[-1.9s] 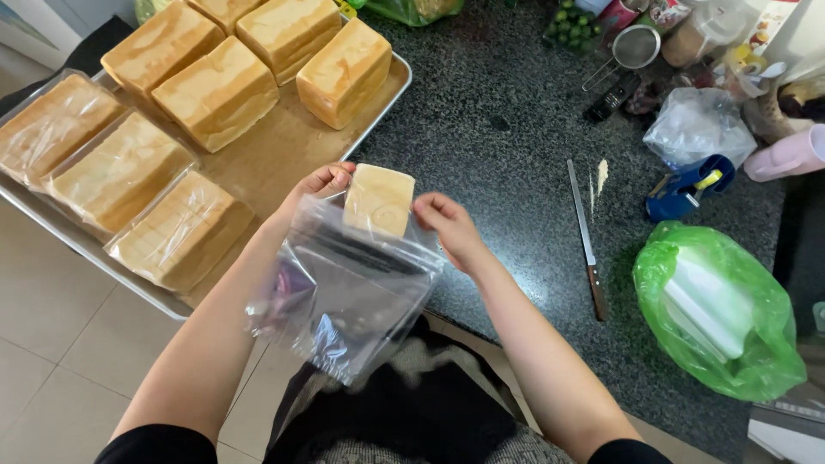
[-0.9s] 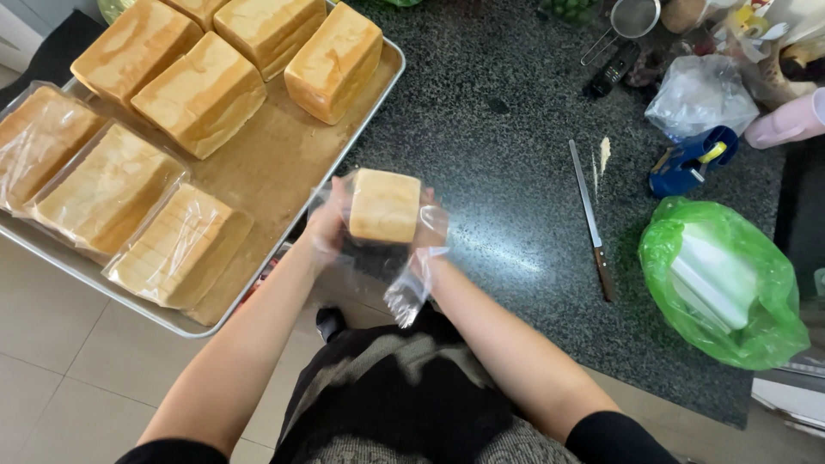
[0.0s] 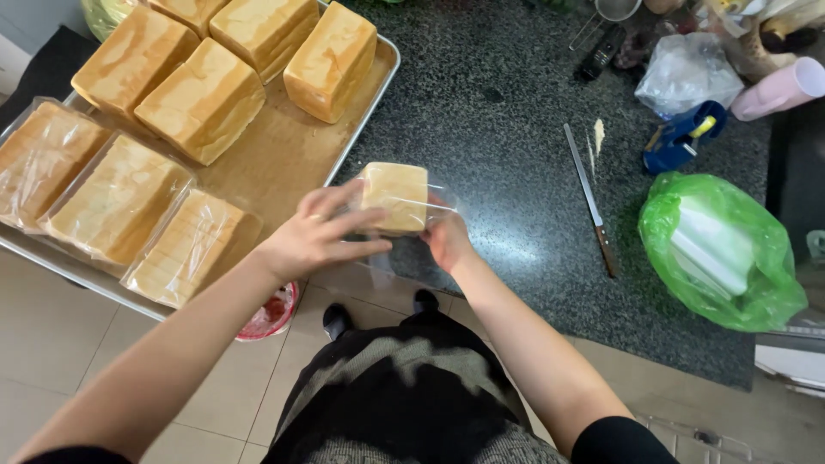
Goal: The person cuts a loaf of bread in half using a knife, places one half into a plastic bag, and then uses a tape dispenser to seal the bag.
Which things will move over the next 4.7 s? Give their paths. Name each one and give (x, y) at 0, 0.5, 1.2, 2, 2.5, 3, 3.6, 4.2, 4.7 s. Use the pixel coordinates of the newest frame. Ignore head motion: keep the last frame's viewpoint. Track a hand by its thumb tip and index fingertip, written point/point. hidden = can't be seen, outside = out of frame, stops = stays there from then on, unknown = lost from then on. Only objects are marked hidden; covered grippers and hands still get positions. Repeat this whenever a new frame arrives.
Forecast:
half loaf of bread: (394, 198) (398, 195) (394, 198) (396, 191) (456, 156) (463, 157) (499, 134) (509, 197) (489, 194)
clear plastic bread bag: (400, 209) (426, 158) (394, 188) (395, 190) (458, 121) (460, 132) (507, 132) (514, 188) (484, 185)
left hand: (374, 242)/(391, 239) (271, 116)/(325, 93) (356, 198)/(372, 198) (364, 171)/(364, 157) (424, 120)/(450, 154) (434, 211)/(428, 181) (457, 105)/(442, 126) (505, 134)/(491, 146) (539, 224)/(539, 217)
right hand: (427, 211)/(430, 189) (437, 205)/(443, 199) (439, 196)/(413, 186) (426, 180)/(405, 179) (498, 144)/(455, 158) (463, 213)/(476, 187) (568, 110)/(558, 110) (560, 168)/(575, 143) (468, 143)/(469, 135)

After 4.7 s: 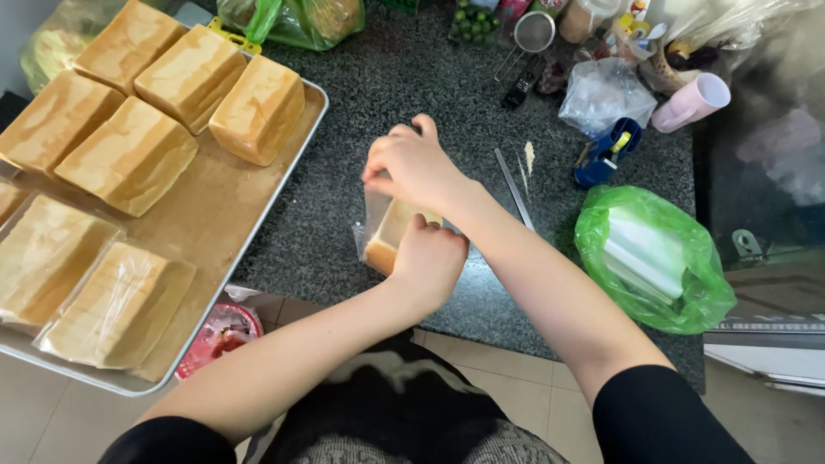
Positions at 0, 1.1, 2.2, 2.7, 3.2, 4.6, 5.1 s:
half loaf of bread: (394, 235) (388, 229) (387, 219) (387, 215) (391, 218) (396, 220) (401, 217)
clear plastic bread bag: (389, 226) (396, 217) (384, 196) (385, 201) (391, 207) (396, 221) (400, 218)
left hand: (454, 258)/(452, 251) (320, 191)/(332, 167) (373, 226)/(349, 201) (399, 268)/(388, 222) (396, 255)/(401, 218) stops
right hand: (372, 187)/(373, 179) (491, 230)/(478, 191) (399, 241)/(405, 208) (395, 245)/(389, 217) (403, 194)/(400, 156) (417, 263)/(397, 234) (402, 258)/(421, 207)

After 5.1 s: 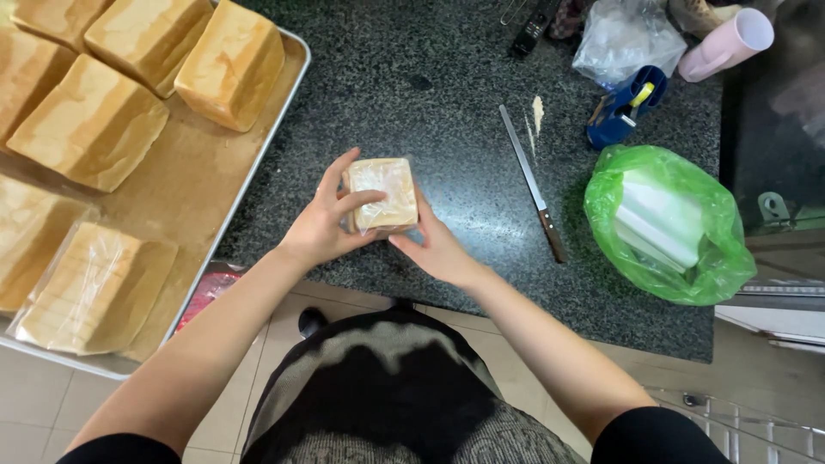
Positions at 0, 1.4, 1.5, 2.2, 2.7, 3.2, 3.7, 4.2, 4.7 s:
half loaf of bread: (383, 195) (432, 133) (430, 133) (427, 140) stops
clear plastic bread bag: (383, 195) (430, 135) (428, 135) (425, 142) stops
blue tape dispenser: (625, 108) (650, 96) (635, 89) (484, 128) stops
left hand: (378, 233)/(384, 195) (423, 172)/(433, 142) (424, 169)/(429, 138) (423, 176)/(427, 142) (421, 180)/(425, 148) (419, 185)/(424, 151) (417, 187)/(422, 151) (418, 193)/(428, 151) (413, 191)/(420, 142)
right hand: (387, 238)/(408, 180) (607, 124)/(627, 124) (589, 130)/(612, 125) (492, 144)/(496, 153) (500, 138)/(503, 152) (507, 168)/(508, 172) (487, 177)/(483, 181) (488, 166)/(485, 158) (439, 169)/(472, 164)

